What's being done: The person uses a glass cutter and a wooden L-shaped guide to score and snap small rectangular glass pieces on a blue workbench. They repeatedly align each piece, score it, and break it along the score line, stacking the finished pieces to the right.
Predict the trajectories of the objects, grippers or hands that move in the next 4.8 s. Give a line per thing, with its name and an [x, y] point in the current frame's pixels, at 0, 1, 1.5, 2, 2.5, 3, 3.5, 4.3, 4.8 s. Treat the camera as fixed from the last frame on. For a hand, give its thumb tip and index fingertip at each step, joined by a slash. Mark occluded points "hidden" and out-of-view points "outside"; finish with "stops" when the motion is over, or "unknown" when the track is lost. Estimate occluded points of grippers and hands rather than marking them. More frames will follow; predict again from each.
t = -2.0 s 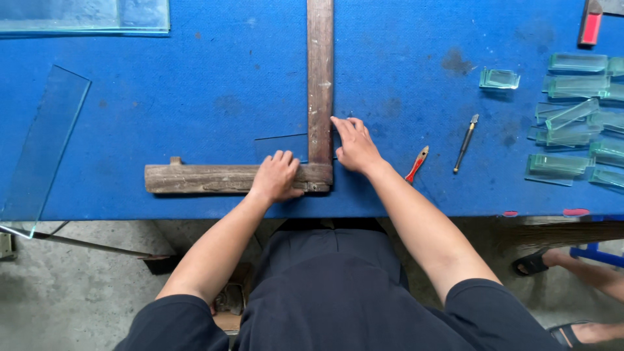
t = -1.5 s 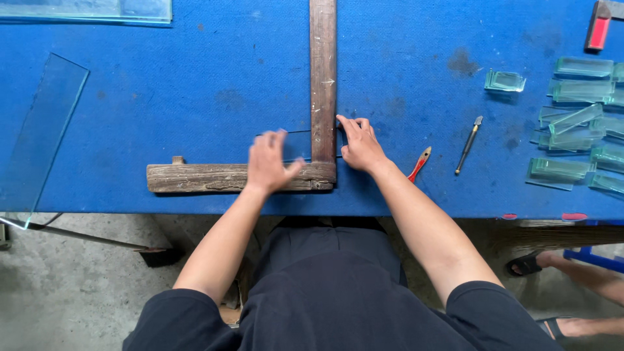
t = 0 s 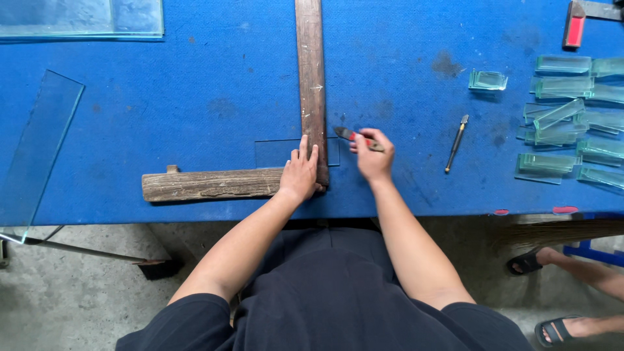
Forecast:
red-handled brush: [359, 139] [377, 114] [375, 122] stops
pen-shaped glass cutter: [456, 143] [456, 143] [454, 140] [383, 170] [362, 157] [342, 158] [337, 161] [333, 157] [336, 181]
left hand: [319, 191]/[314, 148] [319, 191]/[314, 146] [320, 193]/[315, 147] [323, 164]/[323, 143] [322, 180]/[321, 140] [321, 181]/[321, 141] [320, 172]/[324, 144] [319, 159]/[325, 145] [321, 177]/[325, 144]
right hand: [359, 136]/[358, 133] [372, 120]/[369, 129] [447, 147]/[459, 138] [383, 156]/[377, 160] [360, 150]/[352, 148] [332, 152]/[335, 144] [330, 150]/[331, 146] [329, 147]/[329, 148] [331, 171]/[331, 172]

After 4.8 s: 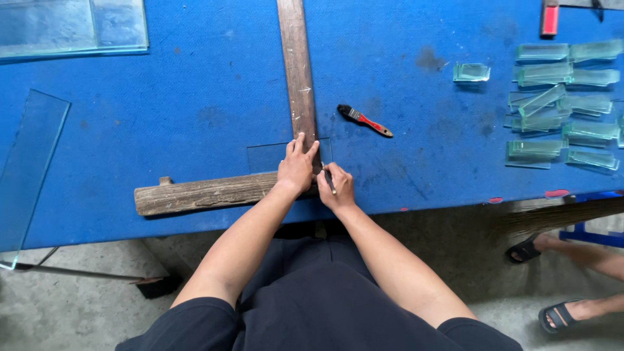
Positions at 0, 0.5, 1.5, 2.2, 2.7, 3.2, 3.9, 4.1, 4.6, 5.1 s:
wooden L-shaped guide: [304, 126] [305, 125] [229, 134] stops
red-handled brush: [365, 120] [365, 120] [365, 157] [352, 172] [353, 172] [353, 173] stops
pen-shaped glass cutter: [330, 180] [408, 164] [425, 151] stops
clear glass strip: [284, 155] [284, 155] [290, 154] [318, 140] [317, 139] [317, 139] [323, 137] [322, 137] [312, 140] [312, 140]
small cut glass piece: hidden hidden hidden hidden hidden hidden hidden hidden [355, 131] [476, 69]
left hand: [314, 177]/[316, 144] [294, 202]/[296, 159] [298, 171]/[305, 133] [327, 155]/[328, 121] [332, 152]/[328, 125] [339, 143]/[328, 118] [319, 113]/[294, 95] [318, 114]/[294, 95] [313, 116]/[287, 93] [275, 154]/[243, 139]
right hand: [323, 171]/[324, 171] [401, 150]/[402, 150] [361, 159]/[361, 152] [349, 172]/[354, 166] [349, 172]/[355, 167] [348, 170]/[356, 164] [361, 109]/[366, 100] [359, 110]/[365, 101] [360, 148]/[344, 115] [462, 79]/[502, 66]

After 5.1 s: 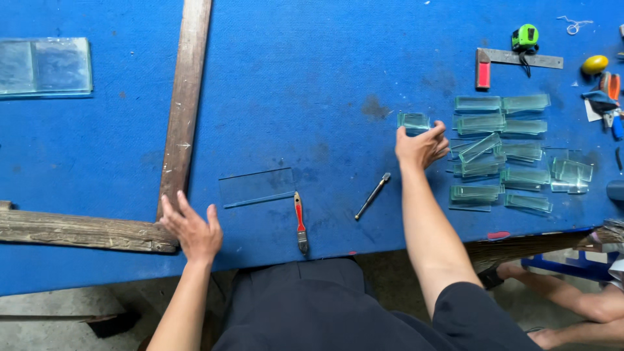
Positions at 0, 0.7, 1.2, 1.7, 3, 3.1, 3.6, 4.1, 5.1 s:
wooden L-shaped guide: [175, 179] [176, 173] [206, 180] [255, 182] stops
red-handled brush: [300, 223] [300, 223] [336, 205] [327, 212] [327, 212] [327, 212] [327, 212] [327, 212] [296, 194]
clear glass strip: [256, 187] [256, 187] [256, 187] [246, 193] [236, 216] [234, 216] [231, 216] [229, 219] [194, 237]
left hand: [214, 206]/[179, 192] [188, 230]/[152, 203] [221, 233]/[185, 196] [245, 199]/[233, 187] [232, 248]/[231, 200] [232, 248]/[231, 200] [233, 246]/[231, 200] [231, 248]/[228, 201] [256, 258]/[256, 223]
right hand: [402, 132]/[435, 123] [305, 219]/[309, 212] [333, 210]/[340, 200] [290, 194]/[277, 171] [302, 209]/[301, 191] [303, 210]/[301, 191] [300, 208]/[296, 192] [301, 209]/[295, 192] [298, 192]/[299, 191]

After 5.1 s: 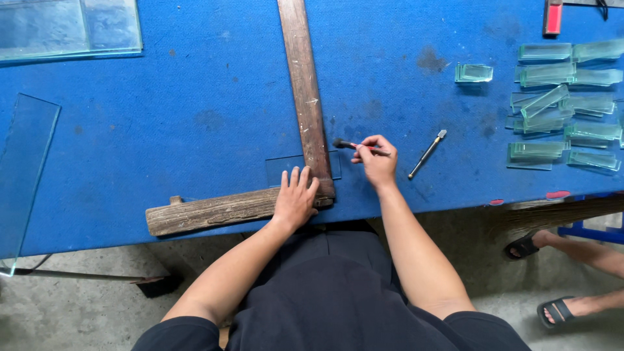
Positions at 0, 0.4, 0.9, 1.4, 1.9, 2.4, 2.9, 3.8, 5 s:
red-handled brush: [361, 147] [356, 181] [380, 122] [385, 117] stops
pen-shaped glass cutter: [427, 154] [427, 154] [427, 154] [425, 151] [353, 167] [349, 173] [336, 176] [337, 175] [342, 202]
left hand: [315, 215]/[315, 180] [312, 212]/[314, 180] [312, 214]/[313, 181] [322, 191]/[313, 169] [322, 197]/[325, 157] [322, 199]/[325, 158] [325, 190]/[325, 157] [320, 173]/[328, 158] [322, 200]/[320, 157]
right hand: [359, 146]/[361, 145] [356, 181]/[354, 183] [383, 124]/[387, 123] [419, 155]/[426, 154] [342, 170]/[347, 158] [336, 164]/[338, 156] [328, 165]/[328, 157] [329, 164]/[328, 158] [334, 190]/[331, 186]

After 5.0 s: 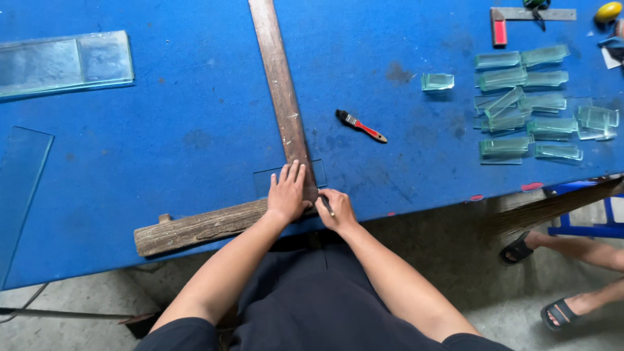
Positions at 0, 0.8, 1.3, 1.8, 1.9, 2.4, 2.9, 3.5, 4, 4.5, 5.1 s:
wooden L-shaped guide: [294, 147] [219, 158] [230, 155] stops
red-handled brush: [361, 126] [361, 126] [361, 158] [348, 180] [344, 177] [345, 170] [351, 176] [351, 176] [351, 176] [351, 176] [390, 171]
pen-shaped glass cutter: [327, 205] [430, 150] stops
clear glass strip: [281, 175] [281, 175] [299, 172] [322, 140] [320, 149] [316, 136] [317, 132] [315, 152] [310, 153] [311, 154] [315, 176]
small cut glass piece: hidden hidden hidden hidden hidden hidden hidden [345, 156] [447, 90] stops
left hand: [309, 207]/[304, 166] [192, 231]/[198, 191] [290, 195]/[292, 160] [305, 162]/[302, 129] [305, 164]/[304, 132] [314, 157]/[304, 127] [315, 126]/[296, 106] [315, 162]/[296, 132] [301, 180]/[297, 141] [301, 176]/[300, 136] [309, 194]/[311, 157]
right hand: [319, 197]/[317, 193] [367, 141]/[377, 124] [361, 153]/[367, 153] [338, 187]/[341, 177] [333, 183]/[338, 173] [334, 170]/[340, 165] [338, 117]/[346, 107] [349, 170]/[335, 140] [434, 101]/[472, 79] [404, 132]/[412, 128] [383, 178]/[389, 170]

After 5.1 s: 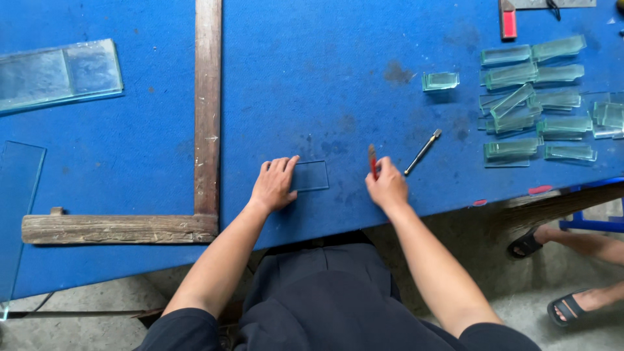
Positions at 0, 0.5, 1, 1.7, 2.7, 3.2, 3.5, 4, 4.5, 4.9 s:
wooden L-shaped guide: [207, 172] [203, 176] [287, 160] [293, 154] stops
red-handled brush: [374, 171] [372, 172] [372, 172] [372, 172] [372, 172] [372, 172] [374, 168] [341, 167] [332, 172] [346, 127]
left hand: [295, 194]/[295, 156] [188, 249]/[179, 220] [285, 239]/[281, 206] [292, 229]/[283, 181] [288, 226]/[289, 165] [288, 223]/[290, 164] [301, 216]/[292, 167] [306, 227]/[302, 179] stops
right hand: [371, 176]/[377, 168] [322, 188]/[320, 163] [321, 191]/[316, 153] [338, 189]/[340, 172] [329, 194]/[329, 172] [334, 186]/[331, 170] [362, 173]/[372, 162] [334, 165]/[335, 163] [324, 170]/[321, 175] [397, 149]/[388, 139]

